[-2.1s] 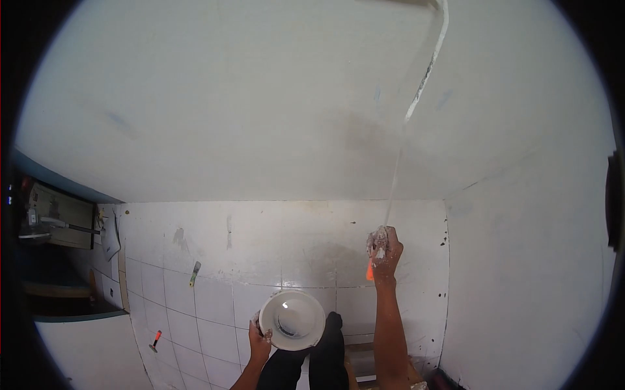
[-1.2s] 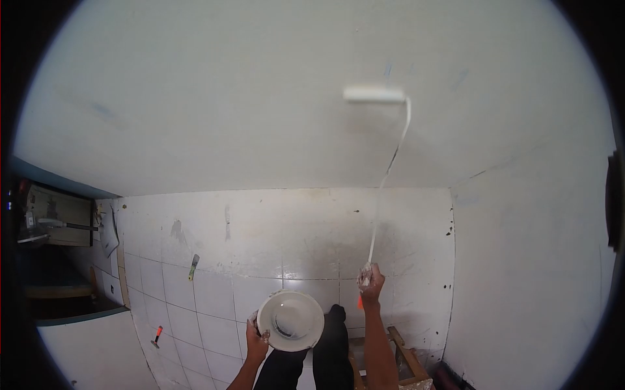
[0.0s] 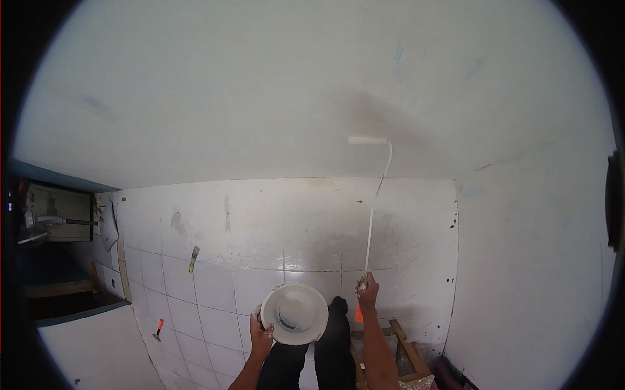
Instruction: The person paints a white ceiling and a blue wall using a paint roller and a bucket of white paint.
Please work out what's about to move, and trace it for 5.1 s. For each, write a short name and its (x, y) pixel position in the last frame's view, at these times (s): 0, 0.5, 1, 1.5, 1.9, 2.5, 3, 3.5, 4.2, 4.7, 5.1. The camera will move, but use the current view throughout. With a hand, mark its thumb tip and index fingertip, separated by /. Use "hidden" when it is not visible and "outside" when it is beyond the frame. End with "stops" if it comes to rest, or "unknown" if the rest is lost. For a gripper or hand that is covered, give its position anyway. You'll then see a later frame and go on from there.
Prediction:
long paint roller with orange handle: (376, 197) (402, 158) (414, 145) (381, 192) (389, 180) (441, 104) (393, 182) (417, 142) (392, 183) (391, 187) (434, 117)
small paint bucket: (295, 314) (294, 317) (299, 317) (295, 320) (297, 323) (300, 326) (300, 324) (300, 328) stops
left hand: (274, 326)/(264, 306) (270, 327)/(262, 307) (274, 330)/(264, 310) (273, 330)/(262, 312) (273, 334)/(264, 314) (275, 337)/(265, 316) (276, 336)/(267, 315) (274, 338)/(266, 318) stops
right hand: (363, 276)/(362, 282) (377, 266)/(375, 276) (385, 257)/(382, 266) (366, 276)/(364, 281) (372, 274)/(368, 281) (397, 240)/(400, 252) (372, 276)/(369, 282) (389, 254)/(385, 265) (373, 279)/(371, 283) (377, 281)/(374, 289) (397, 257)/(396, 264)

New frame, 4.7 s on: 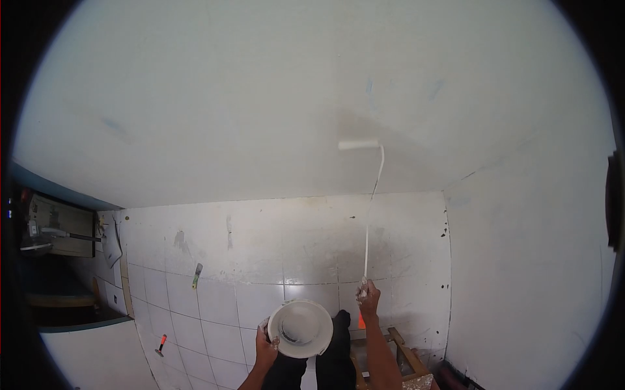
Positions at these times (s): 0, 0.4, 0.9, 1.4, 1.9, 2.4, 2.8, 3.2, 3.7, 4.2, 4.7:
long paint roller with orange handle: (371, 200) (400, 139) (373, 205) (392, 179) (391, 174) (377, 211) (387, 196) (419, 128) (390, 200) (412, 158) (391, 192)
small paint bucket: (300, 329) (301, 327) (300, 330) (303, 330) (305, 330) (303, 335) (308, 334) (307, 337) stops
left hand: (277, 338)/(269, 320) (278, 338)/(270, 319) (278, 340)/(270, 321) (279, 339)/(272, 319) (282, 340)/(274, 321) (280, 344)/(272, 325) (284, 343)/(277, 324) (284, 346)/(277, 326) stops
right hand: (364, 283)/(361, 289) (376, 256)/(376, 262) (366, 283)/(363, 290) (381, 277)/(378, 283) (378, 269)/(374, 278) (372, 288)/(370, 291) (380, 286)/(378, 295) (397, 248)/(394, 257) (382, 289)/(379, 295) (393, 265)/(390, 276) (378, 284)/(375, 286)

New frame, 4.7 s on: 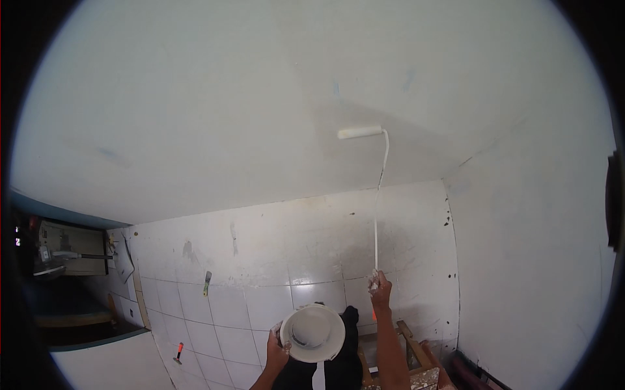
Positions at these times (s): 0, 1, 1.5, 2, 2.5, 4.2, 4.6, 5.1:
long paint roller with orange handle: (379, 188) (367, 200) (397, 129) (373, 192) (398, 134) (384, 327) (377, 356) (360, 360)
small paint bucket: (312, 332) (313, 333) (310, 333) (314, 332) (310, 333) (294, 326) (300, 310) (289, 298)
left hand: (290, 343)/(282, 324) (293, 344)/(284, 325) (290, 344)/(281, 325) (293, 344)/(285, 325) (290, 343)/(281, 325) (264, 335)/(247, 310) (267, 306)/(256, 273) (270, 286)/(256, 249)
right hand: (372, 278)/(370, 280) (369, 283)/(367, 291) (378, 247)/(378, 259) (369, 281)/(367, 291) (380, 245)/(380, 255) outside outside outside

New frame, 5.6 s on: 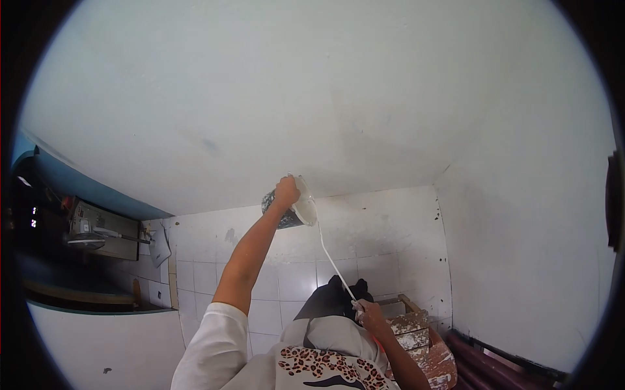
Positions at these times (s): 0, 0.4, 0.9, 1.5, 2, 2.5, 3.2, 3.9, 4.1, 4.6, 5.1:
long paint roller with orange handle: (323, 248) (324, 246) (324, 245) (334, 247) (341, 241) (339, 236) (354, 240) (362, 244) (354, 236) (364, 246) (363, 246)
left hand: (294, 190)/(291, 182) (286, 192)/(282, 186) (286, 193)/(284, 188) (289, 192)/(290, 185) (284, 194)/(291, 183) (278, 197)/(288, 186) stops
right hand: (357, 314)/(357, 307) (361, 314)/(361, 307) (362, 315)/(362, 310) (366, 317)/(369, 314) (375, 311)/(377, 309) (378, 306)/(382, 306) (392, 310)/(395, 310) (401, 312)/(403, 311) (397, 306)/(398, 305) (401, 312)/(403, 312) (405, 311)/(407, 311)

